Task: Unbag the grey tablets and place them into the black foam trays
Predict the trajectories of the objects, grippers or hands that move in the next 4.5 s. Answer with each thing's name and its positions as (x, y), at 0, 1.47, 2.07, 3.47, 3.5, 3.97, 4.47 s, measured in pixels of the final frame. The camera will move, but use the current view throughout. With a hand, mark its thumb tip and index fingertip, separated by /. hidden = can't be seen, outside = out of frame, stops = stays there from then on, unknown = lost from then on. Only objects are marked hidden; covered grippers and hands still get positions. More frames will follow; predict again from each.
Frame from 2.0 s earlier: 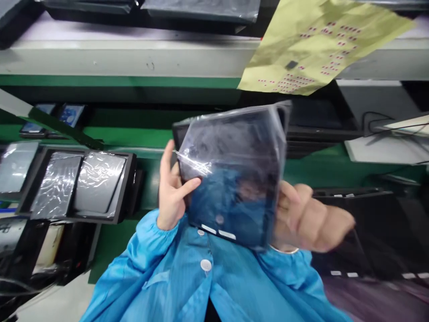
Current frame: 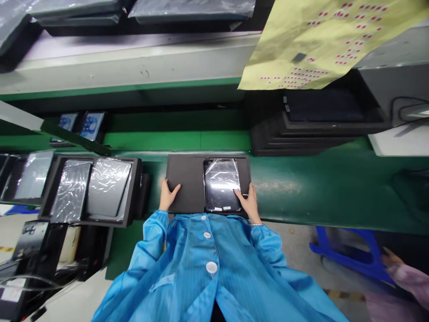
bagged tablet with two white labels: (222, 185) (313, 194) (331, 198) stops
black foam tray: (203, 184) (288, 194) (295, 192) (310, 209) stops
grey tablet in clear plastic bag: hidden (186, 181) (186, 180) (246, 214) (246, 214) (248, 215) (237, 233)
left hand: (179, 183)/(169, 177) (211, 181)/(196, 166) (202, 187)/(192, 168) (212, 214)/(228, 199) (211, 215)/(228, 199) (200, 214)/(204, 188) (187, 219)/(206, 207)
right hand: (239, 187)/(246, 182) (287, 172)/(292, 169) (253, 199)/(269, 188) (256, 213)/(271, 189) (256, 213)/(270, 190) (250, 218)/(254, 211) (256, 230)/(255, 219)

